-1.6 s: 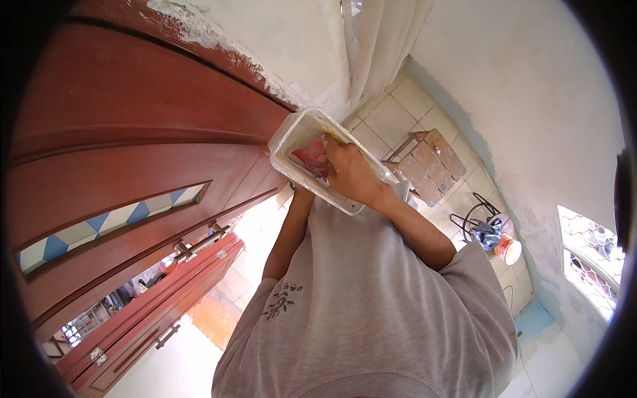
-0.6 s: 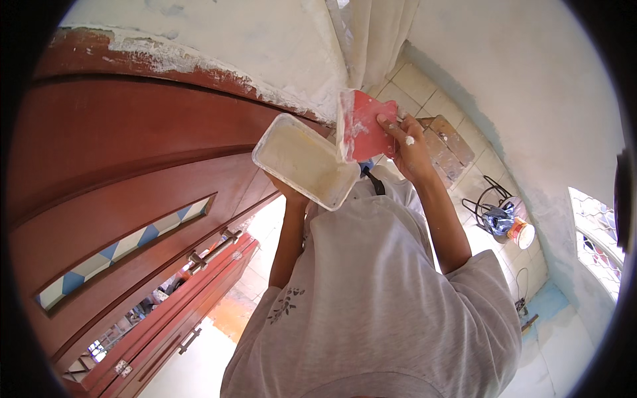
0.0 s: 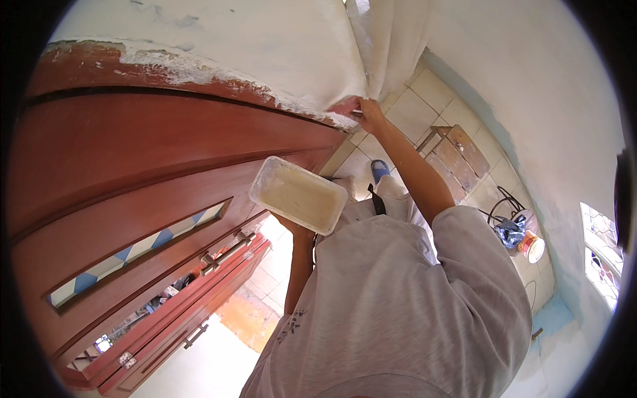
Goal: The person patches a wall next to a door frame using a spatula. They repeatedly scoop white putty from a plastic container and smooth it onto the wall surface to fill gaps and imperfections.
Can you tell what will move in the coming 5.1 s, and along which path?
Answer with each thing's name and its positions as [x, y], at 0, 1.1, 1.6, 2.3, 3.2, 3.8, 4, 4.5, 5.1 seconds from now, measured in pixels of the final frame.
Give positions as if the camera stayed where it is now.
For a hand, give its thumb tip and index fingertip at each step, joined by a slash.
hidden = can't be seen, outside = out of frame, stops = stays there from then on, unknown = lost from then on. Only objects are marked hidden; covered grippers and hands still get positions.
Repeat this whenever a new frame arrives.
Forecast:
translucent plastic putty container: [299, 196] [298, 192] [301, 190] [298, 194] [303, 189] [301, 189] [302, 185] stops
red plastic spatula: [345, 107] [344, 102] [356, 108] [343, 107] [354, 89] [348, 83] [357, 98] [346, 84] [342, 77]
right hand: [354, 99]/[347, 100] [353, 95]/[351, 97] [365, 101]/[361, 103] [355, 103]/[351, 103] [362, 85]/[354, 87] [362, 78]/[354, 81] [362, 93]/[357, 95] [362, 76]/[353, 80] [361, 71]/[353, 75]

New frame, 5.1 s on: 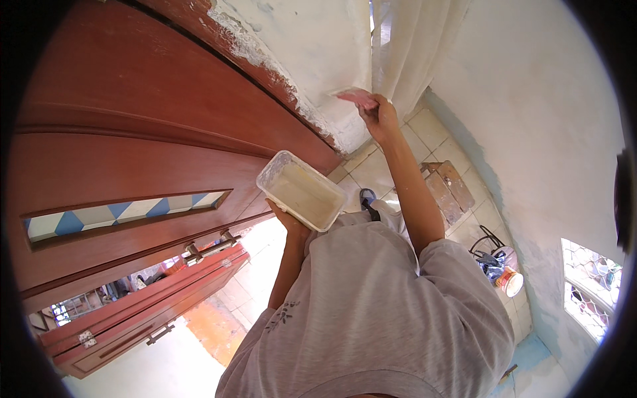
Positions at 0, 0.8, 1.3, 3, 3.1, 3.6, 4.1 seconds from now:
red plastic spatula: [355, 97] [362, 109] [354, 88] [362, 113] [350, 119] [364, 103] [352, 127]
right hand: [373, 95]/[365, 96] [374, 103]/[367, 106] [374, 84]/[366, 87] [371, 108]/[367, 108] [357, 112]/[352, 113] [379, 103]/[373, 103] [360, 127]/[356, 125]

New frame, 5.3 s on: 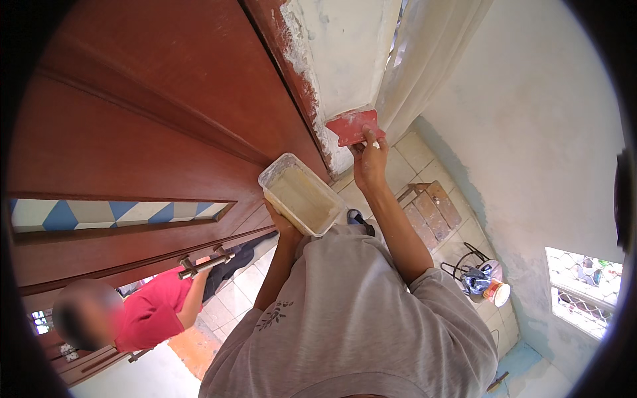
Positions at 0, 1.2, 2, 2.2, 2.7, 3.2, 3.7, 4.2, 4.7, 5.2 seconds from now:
translucent plastic putty container: [302, 195] [303, 207] [308, 200] [308, 200] [301, 207] [304, 221] [316, 204] [338, 194] [338, 185] [333, 179]
red plastic spatula: [354, 126] [351, 141] [351, 124] [354, 117] [386, 138] [349, 135] [382, 159] [348, 185] [359, 172] [346, 171]
left hand: [263, 199]/[283, 181] [265, 215]/[283, 196] [268, 207]/[289, 187] [272, 203]/[289, 187] [266, 213]/[283, 195] [271, 220]/[289, 207] [276, 203]/[295, 189] [304, 182]/[333, 163] [287, 190]/[323, 156] [282, 193]/[303, 162]
right hand: [366, 127]/[363, 125] [357, 140]/[354, 140] [363, 125]/[358, 123] [366, 119]/[362, 116] [394, 139]/[391, 137] [356, 132]/[354, 130] [395, 163]/[389, 160] [369, 201]/[363, 178] [372, 186]/[368, 172] [357, 184]/[353, 174]

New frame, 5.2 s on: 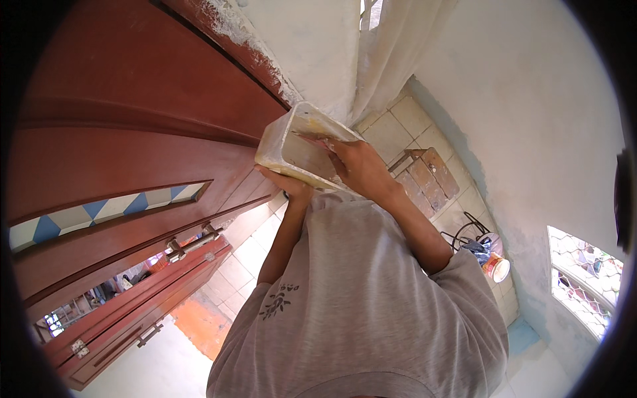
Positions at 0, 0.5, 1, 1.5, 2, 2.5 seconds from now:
translucent plastic putty container: [311, 149] [311, 154] [314, 153] [314, 161] [312, 157] [290, 183]
red plastic spatula: [318, 141] [317, 149] [313, 146] [312, 158] [323, 157] [373, 133]
left hand: [257, 168]/[278, 134] [258, 172]/[278, 136] [259, 173]/[278, 134] [266, 166]/[290, 145] [264, 167]/[290, 142] [259, 185]/[275, 167]
right hand: [332, 155]/[327, 144] [333, 160]/[331, 151] [329, 160]/[322, 149] [325, 164]/[319, 152] [336, 164]/[333, 149] [379, 139]/[379, 135]

